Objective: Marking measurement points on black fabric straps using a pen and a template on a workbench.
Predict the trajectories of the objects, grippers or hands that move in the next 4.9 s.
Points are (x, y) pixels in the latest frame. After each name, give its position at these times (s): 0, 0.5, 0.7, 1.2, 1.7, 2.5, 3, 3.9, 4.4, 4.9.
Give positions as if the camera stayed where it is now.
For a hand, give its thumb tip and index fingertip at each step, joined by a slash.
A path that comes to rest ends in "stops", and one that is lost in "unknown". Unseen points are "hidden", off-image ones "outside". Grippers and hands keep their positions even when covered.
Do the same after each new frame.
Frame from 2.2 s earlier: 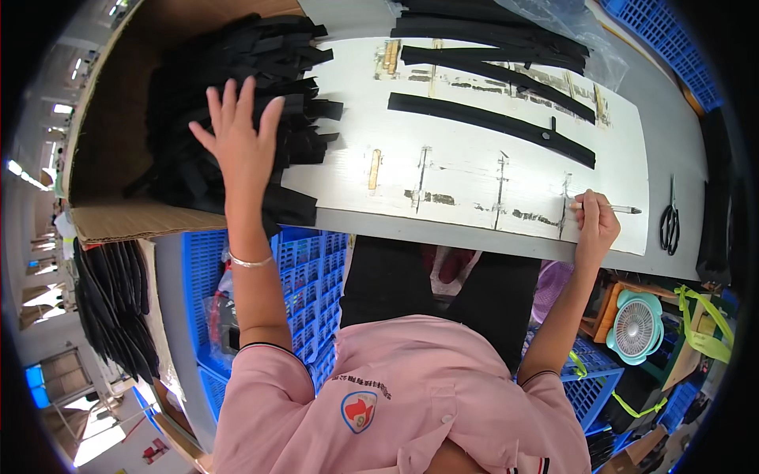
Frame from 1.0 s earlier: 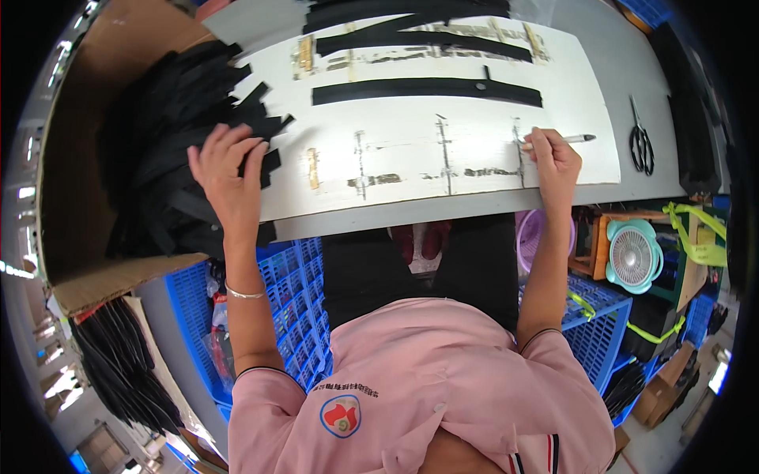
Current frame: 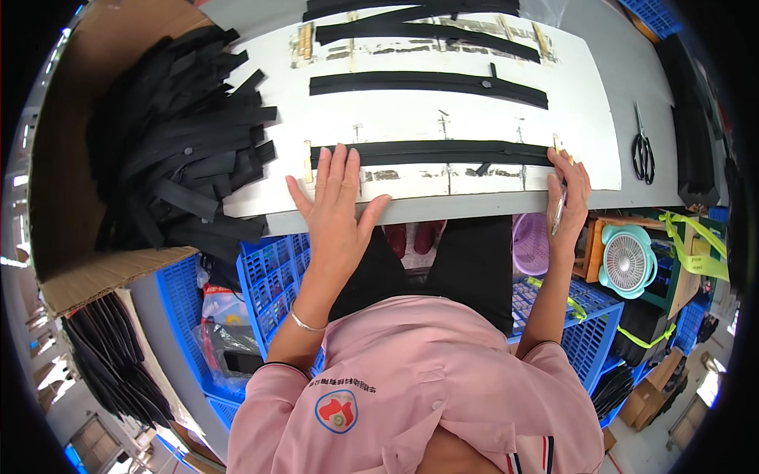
marking pen: (560, 201) (528, 166) (422, 142) (405, 139) (399, 150) (491, 140) (485, 144) (560, 145) (543, 146) (547, 151)
right hand: (549, 174)/(552, 154) (494, 146)/(488, 134) (383, 140)/(382, 138) (368, 143)/(372, 140) (367, 156)/(369, 156) (456, 129)/(456, 136) (454, 139)/(453, 146) (533, 132)/(523, 137) (522, 134)/(518, 140) (520, 149)/(515, 159)

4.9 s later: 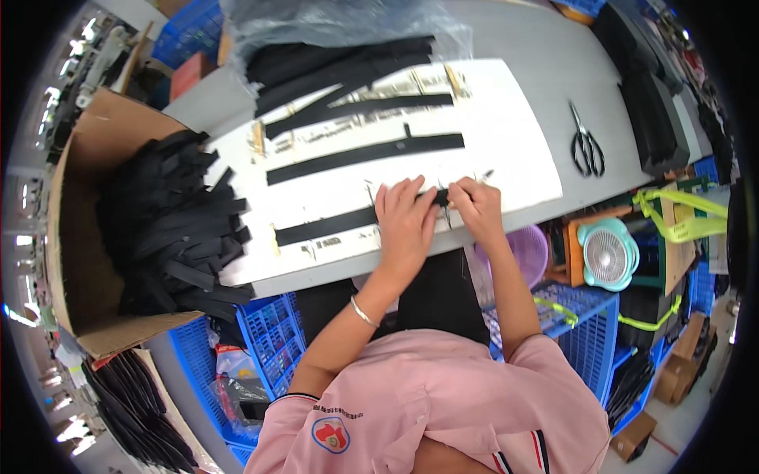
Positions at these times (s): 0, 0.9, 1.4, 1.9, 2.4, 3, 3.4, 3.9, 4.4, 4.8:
marking pen: (474, 182) (495, 171) (475, 203) (472, 237) (482, 226) (474, 184) (473, 185) (477, 186) (414, 191) (402, 193)
black zipper strap: (370, 216) (364, 144) stops
black zipper strap: hidden (202, 205) (325, 224) (369, 218) stops
left hand: (434, 211)/(433, 194) (240, 212)/(233, 191) (400, 200)/(400, 188) (394, 234)/(396, 205) (404, 243)/(405, 207) (405, 243)/(404, 207) unknown
right hand: (447, 189)/(447, 198) (470, 166)/(464, 172) (453, 190)/(451, 174) (458, 217)/(463, 192) (469, 207)/(469, 188) (447, 183)/(447, 182) (448, 188)/(451, 195) (451, 191)/(451, 199) (386, 196)/(386, 199) (377, 199)/(381, 197)

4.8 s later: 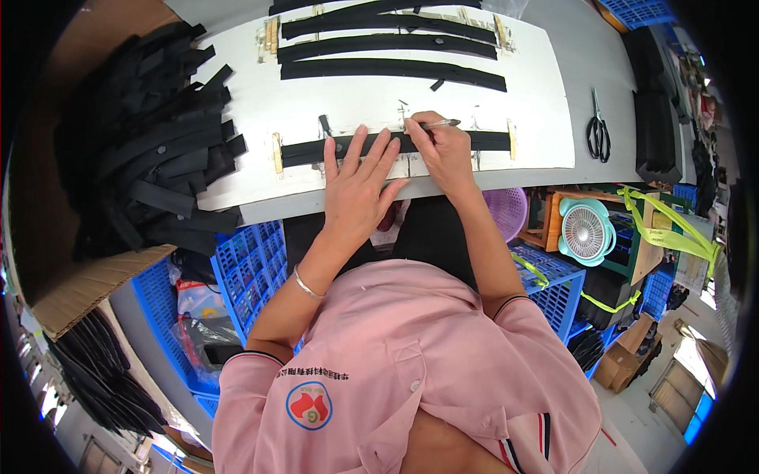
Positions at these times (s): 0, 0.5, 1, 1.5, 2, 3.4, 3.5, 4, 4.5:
marking pen: (434, 124) (428, 131) (451, 126) (410, 124) (355, 121) (420, 163) (418, 125) (447, 148) (445, 150)
black zipper strap: (397, 143) (396, 142) (391, 142) (396, 141) (400, 140) (395, 100) (386, 75) (400, 72) (400, 72)
left hand: (402, 181)/(397, 142) (403, 182)/(394, 143) (366, 174)/(328, 129) (349, 183)/(321, 147) (352, 182)/(323, 147) (344, 136)/(318, 101) (342, 120)/(320, 86) (208, 168)/(175, 142) (206, 133)/(188, 112)
right hand: (406, 125)/(408, 124) (406, 136)/(408, 138) (418, 131)/(416, 140) (365, 125)/(367, 127) (326, 134)/(330, 131) (406, 140)/(395, 112) (404, 108)/(394, 80) (438, 123)/(432, 100) (435, 125)/(433, 102)

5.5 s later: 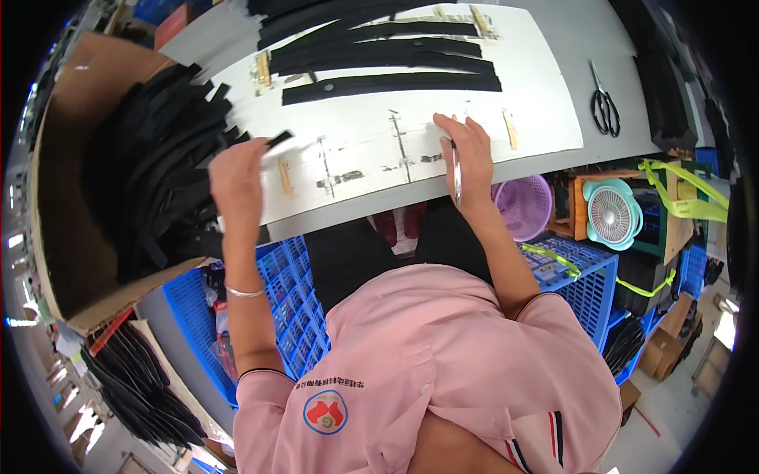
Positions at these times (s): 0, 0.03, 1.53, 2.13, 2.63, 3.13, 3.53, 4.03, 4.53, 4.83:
marking pen: (457, 172) (457, 172) (503, 128) (501, 128) (506, 128) (442, 125) (431, 132) (432, 138) (445, 130) (372, 136)
black zipper strap: (216, 164) (228, 161) (388, 155) (391, 153) (395, 152) (400, 150) stops
left hand: (256, 150)/(257, 143) (280, 146)/(281, 138) (437, 176)/(437, 145) unknown
right hand: (441, 143)/(440, 119) (441, 146)/(441, 121) (477, 123)/(473, 123) (472, 129)/(475, 138) (476, 130)/(474, 139) (414, 127)/(413, 130) (406, 133)/(407, 132) (404, 145)/(416, 156) (410, 138)/(410, 146) (341, 144)/(344, 144)

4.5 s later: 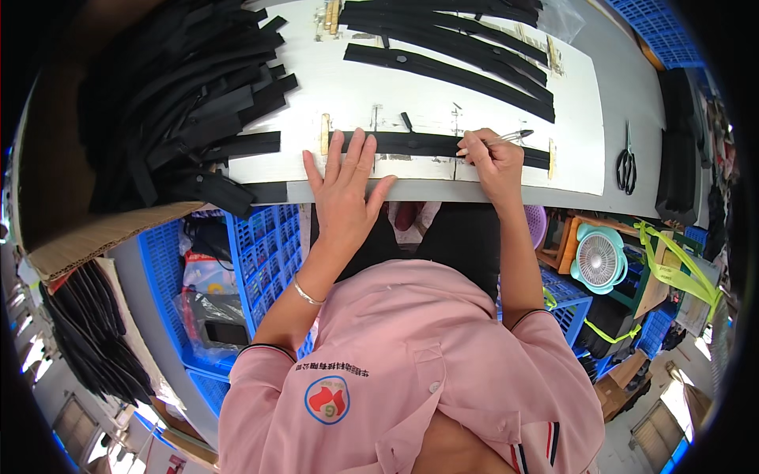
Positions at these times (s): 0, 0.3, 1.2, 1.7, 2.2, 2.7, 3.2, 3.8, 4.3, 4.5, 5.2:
marking pen: (498, 141) (432, 123) (408, 136) (433, 163) (477, 126) (470, 195) (533, 200) (557, 170) (539, 154) (547, 158) (557, 161)
black zipper strap: (439, 145) (443, 146) (444, 146) (440, 145) (465, 77) stops
black zipper strap: (231, 147) (231, 147) (231, 147) (231, 147) (220, 150) (373, 138) (455, 140) (457, 141) (452, 141) (450, 141) (444, 141)
left hand: (388, 179)/(372, 138) (391, 179)/(374, 140) (395, 180)/(352, 130) (387, 183)/(357, 133) (249, 150)/(251, 132) (450, 160)/(458, 136) (468, 171)/(473, 141) (502, 158)/(505, 150) unknown
right hand: (463, 136)/(458, 144) (398, 120)/(398, 121) (380, 141)/(382, 141) (403, 148)/(402, 138) (466, 110)/(463, 84) (452, 176)/(468, 144) (518, 181)/(533, 159) (531, 150)/(530, 144) (520, 143)/(516, 141) (519, 145)/(517, 150) (531, 153)/(522, 158)

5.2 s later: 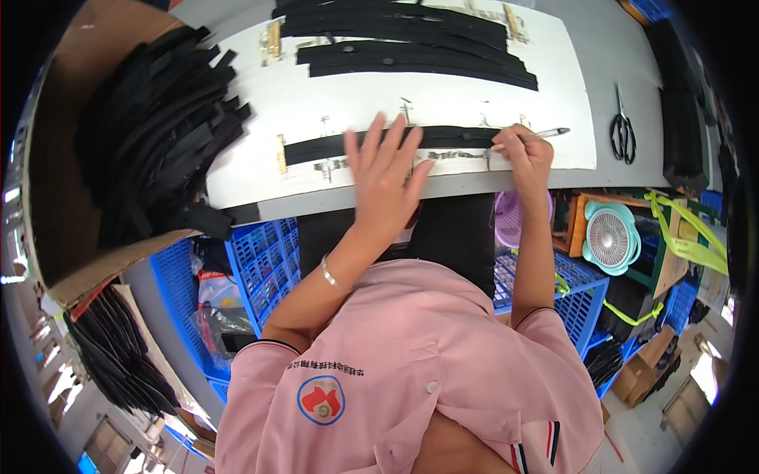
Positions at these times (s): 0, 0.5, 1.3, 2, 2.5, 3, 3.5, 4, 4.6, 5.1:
marking pen: (534, 136) (531, 126) (362, 124) (402, 121) (446, 116) (440, 118) (443, 126) (487, 163) (491, 121) (493, 122)
black zipper strap: (401, 139) (394, 138) (390, 140) (392, 139) (393, 138) (394, 138) (397, 138) (394, 138) (386, 94) (390, 92)
left hand: (424, 164)/(418, 132) (335, 178)/(320, 152) (340, 176)/(324, 152) (338, 177)/(323, 154) (337, 177)/(322, 154) (404, 146)/(402, 136) (402, 144)/(400, 138) (377, 167)/(372, 146) (256, 235)/(258, 208) (239, 200)/(238, 195)
right hand: (502, 132)/(494, 140) (493, 116)/(483, 118) (333, 131)/(340, 130) (364, 133)/(364, 138) (416, 115)/(419, 120) (413, 115)/(417, 117) (412, 131)/(416, 136) (453, 141)/(453, 131) (468, 96)/(467, 81) (467, 96)/(466, 82)

